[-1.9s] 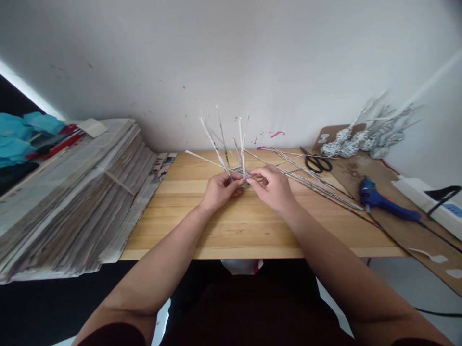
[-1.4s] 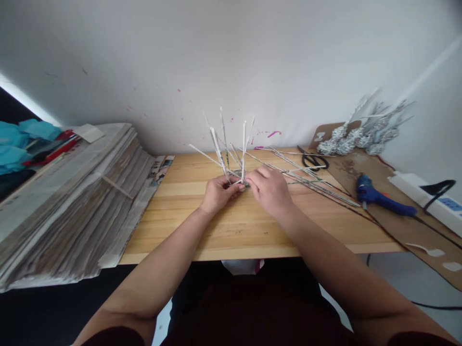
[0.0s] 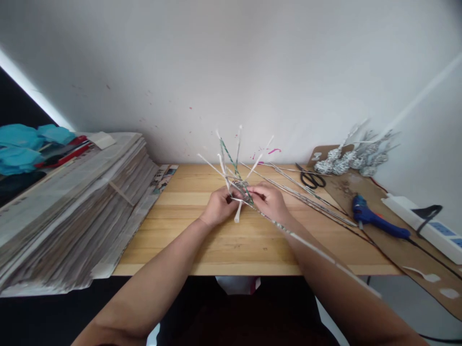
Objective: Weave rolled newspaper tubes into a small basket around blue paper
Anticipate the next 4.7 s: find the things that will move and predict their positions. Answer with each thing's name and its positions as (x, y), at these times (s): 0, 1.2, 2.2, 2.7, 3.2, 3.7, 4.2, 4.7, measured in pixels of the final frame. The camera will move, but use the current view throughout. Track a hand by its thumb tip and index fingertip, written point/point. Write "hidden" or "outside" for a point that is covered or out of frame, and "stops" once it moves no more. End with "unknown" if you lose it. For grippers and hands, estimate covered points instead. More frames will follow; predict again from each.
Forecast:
left hand: (244, 201)/(241, 201) (241, 190)/(233, 191) (243, 197)/(235, 198) (244, 201)/(237, 200) (247, 203)/(238, 202) (245, 197)/(241, 198) (243, 193)/(236, 193) (243, 194)/(236, 194)
right hand: (250, 193)/(243, 192) (247, 189)/(248, 194) (246, 194)/(241, 196) (242, 197)/(239, 194) (245, 193)/(243, 196) (247, 192)/(247, 196) (245, 195)/(246, 191) (253, 181)/(253, 185)

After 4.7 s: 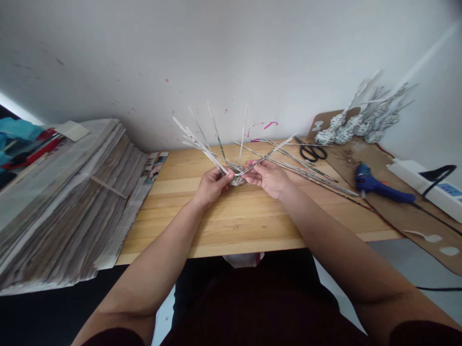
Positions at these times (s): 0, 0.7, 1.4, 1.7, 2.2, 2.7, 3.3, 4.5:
left hand: (238, 174)/(232, 175) (237, 177)/(230, 178) (231, 172)/(226, 180) (232, 175)/(226, 183) (233, 176)/(229, 181) (226, 167)/(231, 179) (235, 177)/(232, 180) (241, 184)/(239, 185)
right hand: (248, 160)/(249, 164) (237, 183)/(239, 174) (243, 178)/(235, 179) (248, 176)/(238, 178) (238, 181)/(233, 171) (238, 182)/(243, 180) (239, 181)/(244, 179) (244, 186)/(244, 182)

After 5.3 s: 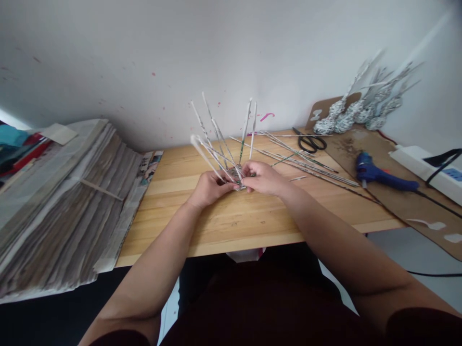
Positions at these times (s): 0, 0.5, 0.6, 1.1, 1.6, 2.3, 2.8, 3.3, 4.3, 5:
small woven newspaper basket with spokes: (238, 179) (232, 166) (229, 164) (228, 164) (230, 163) (233, 167) (235, 172) (235, 168) (233, 171) (235, 171)
left hand: (242, 187)/(236, 183) (231, 168)/(224, 174) (228, 165)/(222, 171) (232, 171)/(225, 173) (234, 172)/(228, 175) (235, 173)/(228, 180) (236, 177)/(234, 178) (236, 174)/(230, 179) (232, 176)/(231, 175) (235, 179)/(237, 177)
right hand: (242, 184)/(243, 179) (249, 165)/(243, 162) (245, 168)/(245, 170) (242, 169)/(234, 166) (238, 173)/(231, 168) (240, 164)/(237, 166) (239, 170)/(231, 163) (243, 162)/(246, 166) (247, 172)/(238, 170) (241, 173)/(237, 176)

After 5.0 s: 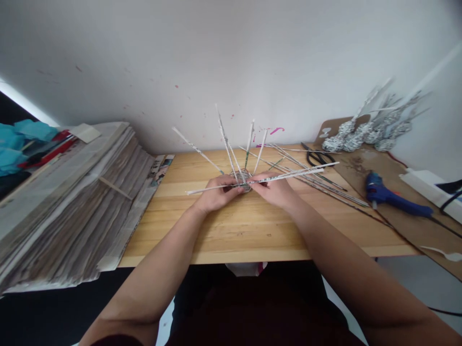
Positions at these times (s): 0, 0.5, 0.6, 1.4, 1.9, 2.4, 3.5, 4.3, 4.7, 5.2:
left hand: (244, 189)/(245, 186) (244, 187)/(247, 189) (244, 187)/(249, 188) (245, 187)/(244, 190) (243, 180)/(236, 185) (243, 183)/(241, 183) (241, 177)/(237, 179) (246, 183)/(237, 184) (243, 181)/(235, 181) (242, 180)/(236, 181)
right hand: (250, 182)/(245, 185) (250, 183)/(246, 185) (251, 183)/(246, 182) (244, 180)/(247, 180) (247, 182)/(243, 180) (243, 183)/(244, 188) (262, 163)/(258, 162) (252, 177)/(255, 180) (251, 178)/(252, 179) (253, 176)/(251, 178)

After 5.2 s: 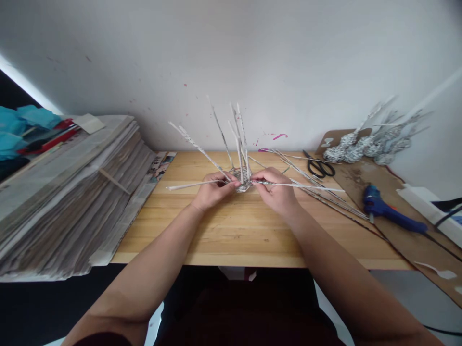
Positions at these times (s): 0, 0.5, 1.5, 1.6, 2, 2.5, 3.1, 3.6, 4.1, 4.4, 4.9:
small woven newspaper basket with spokes: (242, 181) (244, 179) (241, 183) (243, 183) (243, 185) (242, 190) (239, 189) (238, 188) (237, 189) (232, 192) (230, 190)
left hand: (243, 184)/(237, 184) (244, 184)/(237, 184) (241, 182)/(235, 183) (241, 183)/(237, 184) (243, 189)/(237, 186) (242, 192)/(237, 190) (237, 195)/(237, 180) (233, 182)/(230, 180) (226, 168)/(235, 169) (225, 163)/(243, 173) (229, 170)/(236, 176)
right hand: (255, 180)/(252, 182) (257, 180)/(251, 182) (264, 173)/(268, 175) (255, 181)/(256, 176) (257, 185)/(249, 186) (250, 192)/(249, 199) (247, 196)/(248, 202) (246, 196)/(246, 200) (244, 195)/(245, 201) (241, 198)/(242, 206) (242, 197)/(235, 195)

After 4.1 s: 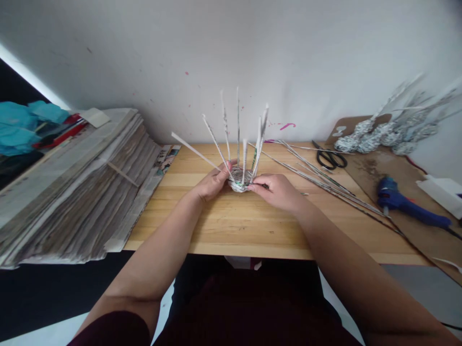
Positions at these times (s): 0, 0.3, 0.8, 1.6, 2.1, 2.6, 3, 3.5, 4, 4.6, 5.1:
small woven newspaper basket with spokes: (241, 181) (236, 184) (234, 181) (235, 181) (234, 184) (234, 184) (230, 179) (233, 181) (236, 175) stops
left hand: (230, 159)/(240, 161) (228, 154)/(247, 165) (233, 161)/(240, 167) (222, 153)/(247, 162) (227, 157)/(245, 159) (230, 157)/(245, 171) (224, 153)/(238, 165) (223, 162)/(241, 166) (226, 173)/(240, 156) (228, 175)/(244, 153) (224, 164)/(243, 153)
right hand: (248, 186)/(249, 193) (246, 190)/(247, 197) (246, 188)/(240, 186) (252, 182)/(250, 183) (251, 185)/(248, 188) (251, 185)/(246, 185) (256, 177)/(249, 178) (253, 181)/(251, 186) (255, 179)/(253, 184) (254, 181)/(256, 189) (253, 180)/(250, 183)

